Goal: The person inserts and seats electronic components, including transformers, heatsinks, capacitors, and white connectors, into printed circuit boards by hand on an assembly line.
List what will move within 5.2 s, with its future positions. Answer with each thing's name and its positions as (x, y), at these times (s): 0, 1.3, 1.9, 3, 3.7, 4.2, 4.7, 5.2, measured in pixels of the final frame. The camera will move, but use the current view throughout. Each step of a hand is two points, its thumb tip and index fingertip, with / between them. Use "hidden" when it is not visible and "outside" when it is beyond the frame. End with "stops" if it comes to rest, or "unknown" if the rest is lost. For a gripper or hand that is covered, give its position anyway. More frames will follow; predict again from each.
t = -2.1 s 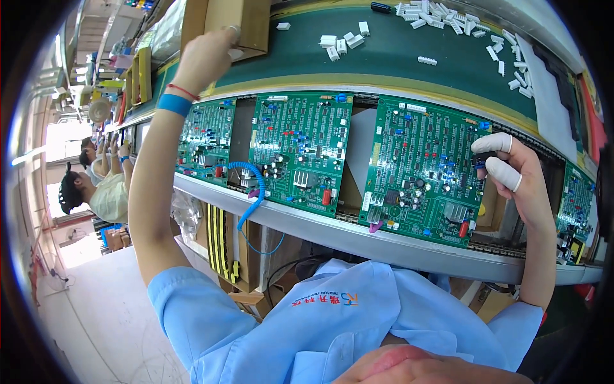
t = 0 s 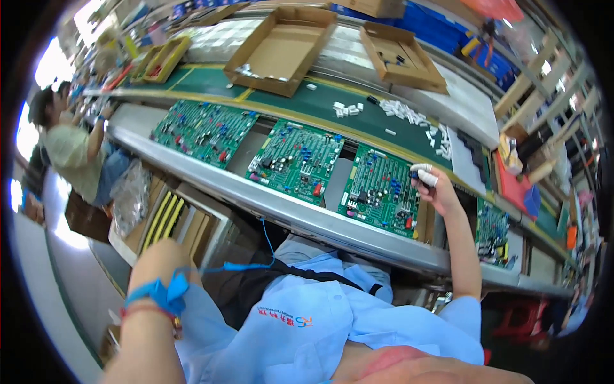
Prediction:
black cylindrical capacitor: (415, 175) (441, 178) (401, 204) (366, 208) stops
black cylindrical capacitor: hidden hidden hidden hidden (377, 181) (298, 159) (266, 170) (261, 172)
yellow and black transformer: hidden hidden (151, 264) (180, 221) (176, 253) stops
left hand: (48, 286)/(45, 282) (149, 251)/(147, 249) (154, 265)/(146, 257) (175, 221)/(176, 209) (178, 251)/(173, 243) stops
right hand: (420, 172)/(413, 169) (449, 174)/(438, 169) (409, 203)/(401, 198) (371, 218)/(370, 204) (380, 171)/(369, 183) (306, 164)/(302, 160) (278, 178)/(278, 167) (275, 181)/(273, 168)

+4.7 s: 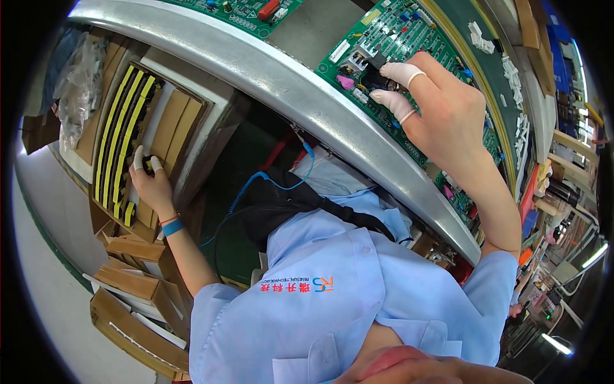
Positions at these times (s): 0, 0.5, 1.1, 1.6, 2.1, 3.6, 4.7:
white plastic connector: hidden hidden (484, 38) (483, 47) (483, 202) (459, 198) (459, 198)
right hand: (383, 97)/(391, 79) (377, 101)/(385, 79) (488, 38)/(492, 29) (484, 48)/(485, 35) (481, 206)/(487, 193) (509, 69)/(507, 48) (405, 113)/(402, 90)

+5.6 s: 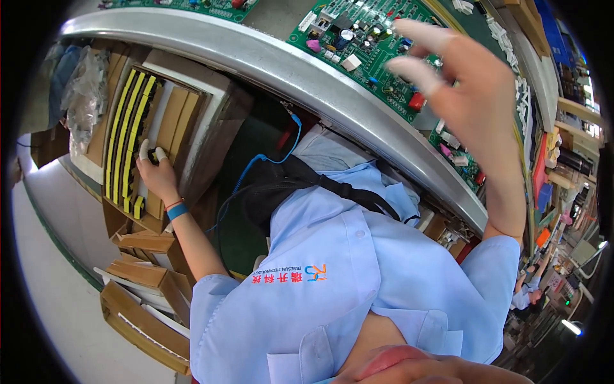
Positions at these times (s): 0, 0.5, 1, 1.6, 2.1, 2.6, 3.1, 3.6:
finned aluminium heatsink: hidden hidden hidden (449, 237) (498, 242) (489, 166) (465, 153) (467, 152)
yellow and black transformer: (153, 156) hidden hidden hidden (141, 143) (145, 150) (145, 150) (147, 158)
left hand: (158, 148)/(146, 140) (145, 144)/(134, 136) (142, 130)/(132, 124) (143, 133)/(132, 127) (148, 138)/(135, 132) (152, 143)/(140, 137) (153, 143)/(140, 138) (156, 158)/(143, 141)
right hand: (406, 66)/(407, 38) (515, 246)/(521, 243) (440, 241)/(443, 241) (447, 237)/(451, 238) (497, 253)/(505, 238) (485, 180)/(498, 161) (467, 167)/(477, 154) (472, 166)/(475, 159)

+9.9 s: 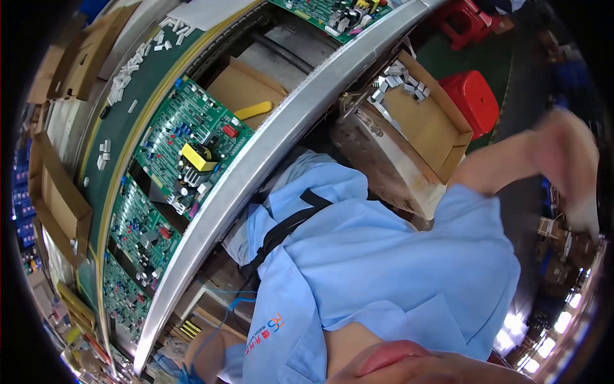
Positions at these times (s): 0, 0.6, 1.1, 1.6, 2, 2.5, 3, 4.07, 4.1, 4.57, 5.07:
finned aluminium heatsink: hidden hidden (444, 52) (155, 206) (140, 246) (153, 213) (166, 162) (184, 202) stops
yellow and black transformer: hidden hidden hidden hidden (254, 365) (254, 365) (254, 365) (269, 361) (269, 361) (231, 381) (152, 282)
green printed circuit board: (142, 235) (142, 235) (142, 235) (142, 235) (142, 235) (156, 214) (174, 173) (184, 164) stops
green printed circuit board: (192, 146) (192, 146) (192, 146) (192, 146) (192, 146) (205, 156) (224, 132) (161, 154) stops
right hand: (569, 212)/(558, 194) (396, 76)/(396, 65) (436, 52)/(439, 35) (174, 201)/(139, 179) (152, 236)/(130, 232) (161, 199)/(140, 201) (177, 147)/(154, 146) (203, 189)/(182, 190) (203, 189)/(182, 190) (197, 188)/(185, 188) (171, 152)/(150, 146)

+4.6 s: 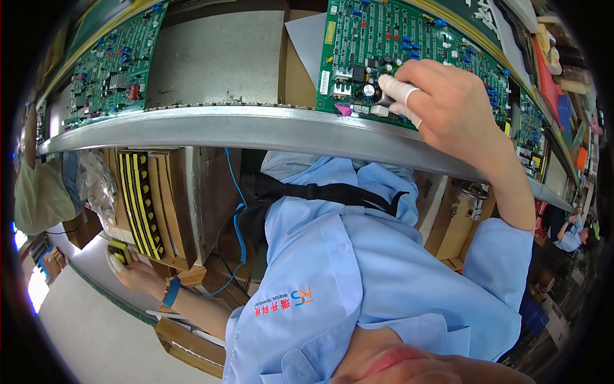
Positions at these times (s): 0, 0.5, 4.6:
yellow and black transformer: (119, 252) (222, 95) (430, 99)
left hand: (112, 257)/(109, 247) (231, 144)/(194, 52) (367, 16)/outside
right hand: (404, 104)/(399, 89) (449, 70)/(447, 38) (524, 55)/(526, 47)

